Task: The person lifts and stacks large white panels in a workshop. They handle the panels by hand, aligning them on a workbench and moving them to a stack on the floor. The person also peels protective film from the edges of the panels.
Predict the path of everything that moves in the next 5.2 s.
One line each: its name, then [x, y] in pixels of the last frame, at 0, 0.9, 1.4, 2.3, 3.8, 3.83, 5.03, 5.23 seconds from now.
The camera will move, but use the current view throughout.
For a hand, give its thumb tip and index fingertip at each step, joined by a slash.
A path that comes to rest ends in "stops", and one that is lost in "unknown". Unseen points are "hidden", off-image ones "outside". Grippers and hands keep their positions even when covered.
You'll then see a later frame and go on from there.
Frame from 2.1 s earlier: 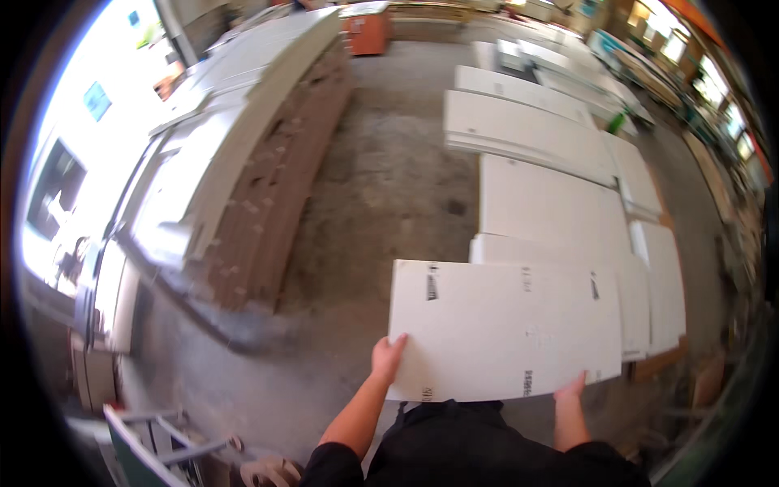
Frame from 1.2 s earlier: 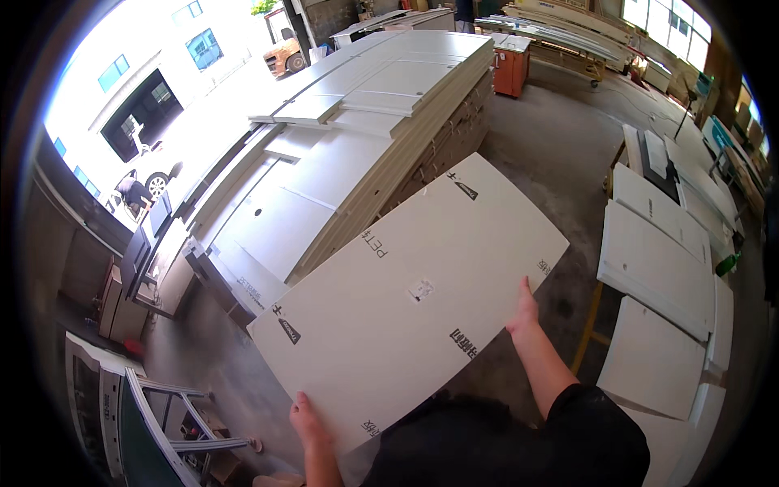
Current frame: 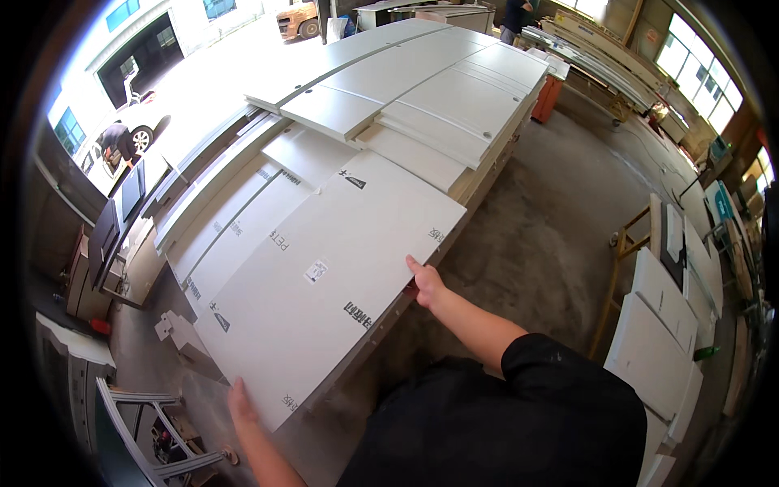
white panel with PET print and sticker: [323, 275] [366, 321] [443, 396] outside outside outside outside outside
left hand: [237, 376]/[244, 372] [267, 415]/[275, 414] [288, 411]/[295, 410] [501, 456]/[485, 445] outside outside outside outside
right hand: [407, 257]/[405, 261] [483, 296]/[467, 295] [543, 429]/[532, 416] outside outside stops

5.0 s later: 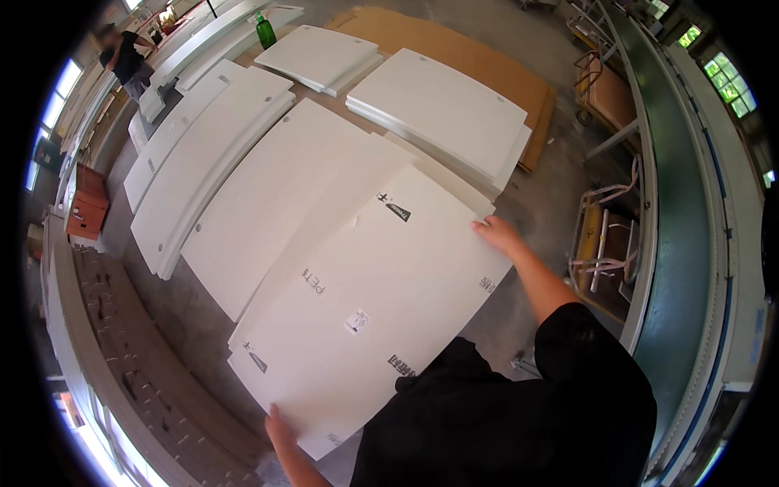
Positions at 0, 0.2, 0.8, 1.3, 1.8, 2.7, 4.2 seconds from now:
white panel with PET print and sticker: [363, 310] [360, 306] [355, 302] [350, 292] [348, 292] [368, 316] [361, 287]
white panel with PET print: [335, 213] [335, 213] [335, 213] [335, 213] [335, 213] [335, 213] [353, 293]
left hand: [271, 404]/[279, 408] [269, 406]/[278, 409] [266, 411]/[263, 404] [269, 417]/[274, 412] [271, 397]/[280, 398] [286, 414]/[291, 413] [305, 399]/[305, 400]
right hand: [472, 225]/[482, 224] [473, 220]/[482, 217] [466, 195]/[466, 186] [468, 180]/[464, 174] [447, 202]/[460, 183] [488, 255]/[499, 255] [473, 198]/[478, 195]

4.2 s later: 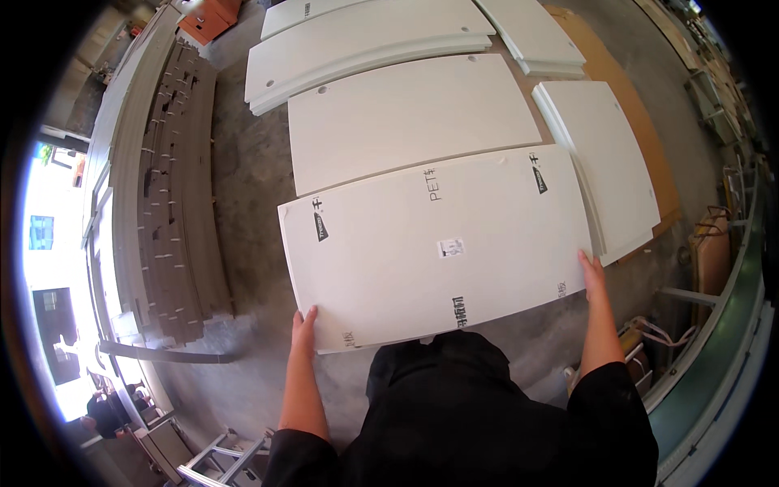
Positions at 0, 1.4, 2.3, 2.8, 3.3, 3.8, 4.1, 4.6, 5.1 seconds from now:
white panel with PET print and sticker: [441, 250] [427, 283] [431, 249] [439, 256] [427, 295] [426, 283] [437, 260] [441, 252] [439, 264]
white panel with PET print: [438, 253] [428, 287] [429, 254] [437, 260] [422, 300] [425, 288] [435, 264] [442, 256] [440, 262]
left hand: [311, 307]/[308, 306] [277, 303]/[288, 301] [292, 285]/[305, 286] [299, 287]/[303, 296] [282, 294]/[296, 302] [273, 295]/[288, 294] [283, 295]/[298, 294] [293, 295]/[303, 297] [287, 288]/[296, 290]
right hand: [580, 251]/[582, 250] [570, 282]/[557, 291] [568, 260]/[581, 257] [579, 253]/[578, 259] [573, 308]/[566, 312] [579, 275]/[566, 279] [584, 235]/[577, 246] [578, 235]/[577, 240] [575, 265]/[578, 268]

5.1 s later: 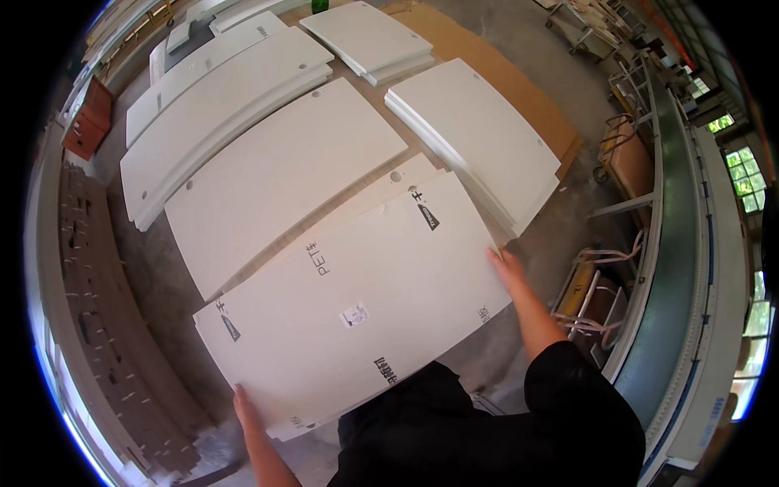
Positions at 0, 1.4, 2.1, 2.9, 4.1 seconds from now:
left hand: [235, 386]/[245, 383] [226, 379]/[240, 373] [239, 374]/[257, 378] [213, 361]/[232, 352] [216, 356]/[231, 349]
right hand: [488, 251]/[494, 251] [495, 255]/[498, 270] [514, 271]/[502, 270] [500, 261]/[484, 272] [500, 250]/[487, 260]

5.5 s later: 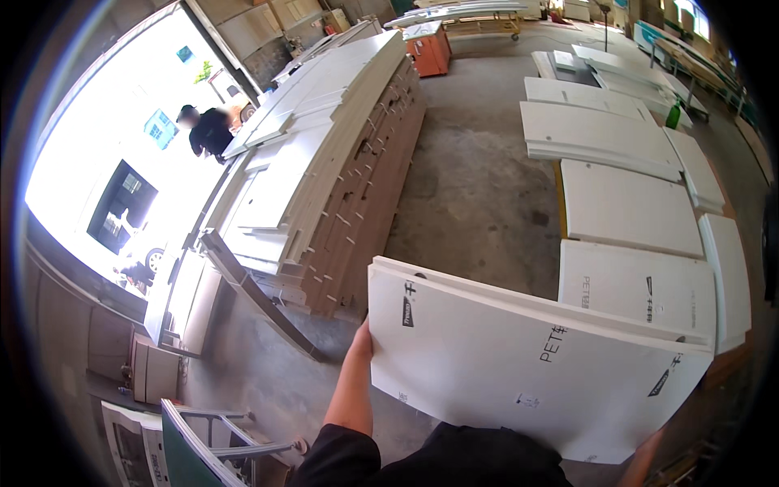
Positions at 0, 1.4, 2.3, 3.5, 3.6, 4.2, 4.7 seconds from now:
white panel with PET print and sticker: [529, 375] [473, 192] [470, 82] [464, 36] [468, 34] [464, 26] [457, 25]
white panels with round hinge holes: [542, 307] [510, 166] [497, 74] hidden hidden hidden hidden
right hand: [670, 406]/[661, 397] [614, 207]/[611, 216] [544, 62]/[546, 73] [514, 31]/[513, 36] [517, 32]/[516, 38] [502, 20]/[500, 25] [487, 18]/[484, 22]

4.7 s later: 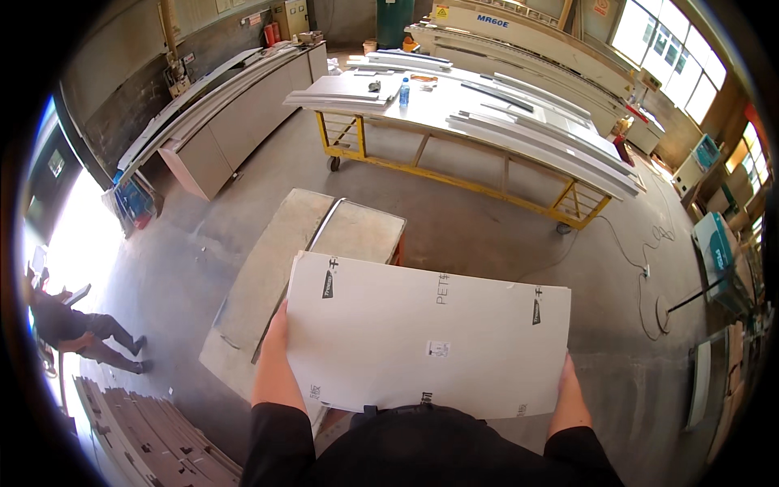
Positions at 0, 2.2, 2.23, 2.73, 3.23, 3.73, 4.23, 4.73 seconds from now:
white panel with PET print and sticker: [433, 341] [363, 280] [360, 275] [338, 265] [340, 258] [338, 259] [340, 257] [332, 304]
left hand: [285, 301]/[301, 305] [283, 295]/[277, 310] [281, 292]/[274, 306] [347, 315]/[334, 323] [380, 318]/[370, 331] [390, 320]/[372, 338] [394, 330]/[383, 343] [383, 390]/[397, 387]
right hand: [561, 342]/[542, 341] [492, 293]/[474, 297] [488, 293]/[469, 296] [474, 252]/[477, 251] [429, 239]/[432, 234] [430, 239]/[432, 241] [433, 242]/[430, 233] [430, 274]/[425, 268]

